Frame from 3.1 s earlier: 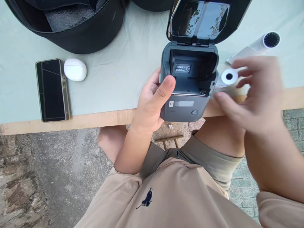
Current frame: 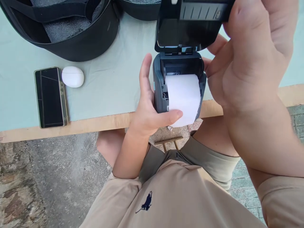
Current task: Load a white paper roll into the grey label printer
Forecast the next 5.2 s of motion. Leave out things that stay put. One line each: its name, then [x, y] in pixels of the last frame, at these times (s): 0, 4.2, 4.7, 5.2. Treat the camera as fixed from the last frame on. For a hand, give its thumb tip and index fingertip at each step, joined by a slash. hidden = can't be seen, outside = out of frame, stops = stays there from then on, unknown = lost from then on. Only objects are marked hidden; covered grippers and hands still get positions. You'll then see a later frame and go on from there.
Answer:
thick white paper roll with narrow core: [182, 92] [285, 48] stops
thin white paper roll with wide black core: hidden hidden [251, 51] [193, 72]
left hand: [187, 113]/[148, 53] [157, 76]/[170, 70] [159, 75]/[169, 71] [159, 76]/[166, 71]

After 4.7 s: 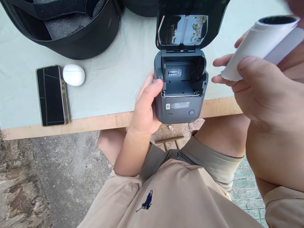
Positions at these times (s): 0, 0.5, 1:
thin white paper roll with wide black core: [259, 47] [196, 69] [182, 77]

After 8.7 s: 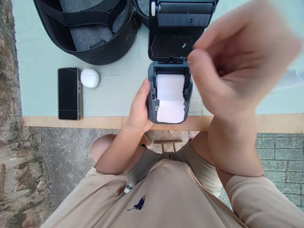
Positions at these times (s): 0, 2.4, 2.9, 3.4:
thin white paper roll with wide black core: [170, 89] [214, 79] stops
left hand: [145, 77]/[166, 77] [149, 76]/[176, 78] [147, 78]/[170, 74] [164, 90]/[167, 78]

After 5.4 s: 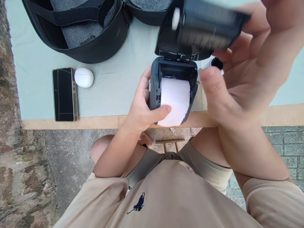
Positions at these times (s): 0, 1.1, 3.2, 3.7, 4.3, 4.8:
thick white paper roll with narrow core: [175, 94] [170, 115] [287, 33] [251, 49] [231, 78] [231, 78]
thin white paper roll with wide black core: [214, 65] [214, 65] [214, 65] [214, 65] [214, 65] [210, 75]
left hand: [171, 112]/[161, 70] [162, 96]/[166, 76] [155, 81]/[166, 72] [155, 79]/[167, 73] [155, 81]/[166, 72] [155, 81]/[166, 70]
right hand: [205, 76]/[222, 14] [184, 99]/[178, 92] [289, 28]/[280, 21] [232, 74]/[257, 22] [205, 82]/[216, 49] unknown

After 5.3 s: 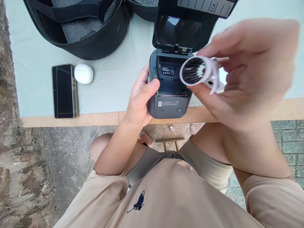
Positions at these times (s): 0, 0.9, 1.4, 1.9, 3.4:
thin white paper roll with wide black core: [199, 71] [176, 78] [169, 83] [178, 88] [172, 108]
left hand: [157, 77]/[163, 65] [163, 79]/[165, 70] [168, 89]/[160, 65] [172, 106]/[159, 55] [140, 70]/[164, 71]
right hand: [193, 87]/[201, 50] [185, 79]/[180, 83] [175, 99]/[177, 94] unknown

